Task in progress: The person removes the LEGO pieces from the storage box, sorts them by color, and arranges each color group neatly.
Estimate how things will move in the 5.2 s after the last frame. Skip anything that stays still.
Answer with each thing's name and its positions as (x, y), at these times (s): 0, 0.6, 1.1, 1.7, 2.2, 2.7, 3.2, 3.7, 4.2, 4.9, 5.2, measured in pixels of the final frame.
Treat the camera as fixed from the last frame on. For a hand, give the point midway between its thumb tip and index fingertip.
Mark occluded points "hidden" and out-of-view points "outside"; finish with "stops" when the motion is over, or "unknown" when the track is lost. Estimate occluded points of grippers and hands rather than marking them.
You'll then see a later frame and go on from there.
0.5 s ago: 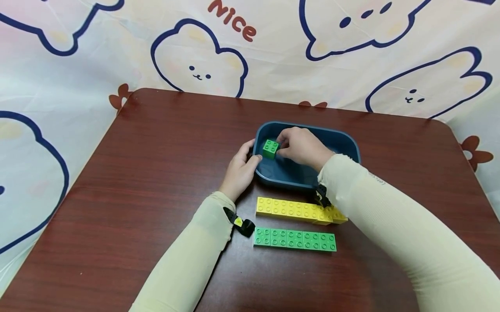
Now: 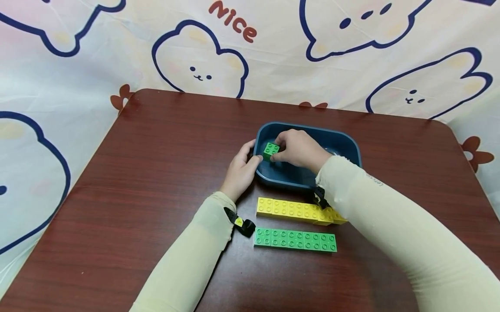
small green LEGO block: (271, 152) (282, 145) (297, 162) (304, 176) (300, 176) (302, 176) (300, 173) (303, 169) (321, 164) (345, 194) (352, 209)
right hand: (267, 153) (278, 146) (297, 155) (300, 164) (295, 173) (294, 178) (297, 173) (303, 169) (320, 168) (345, 199) (352, 215)

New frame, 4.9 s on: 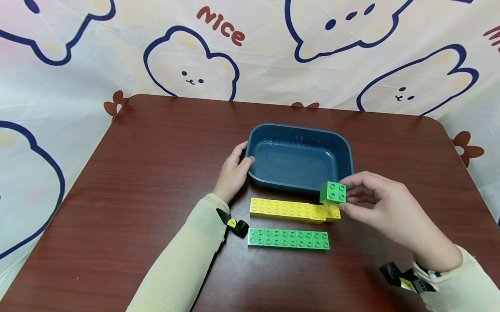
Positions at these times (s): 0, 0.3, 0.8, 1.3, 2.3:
small green LEGO block: (334, 192) (341, 206) (343, 224) (338, 238) (338, 240)
right hand: (334, 197) (341, 213) (343, 229) (336, 242) (332, 243)

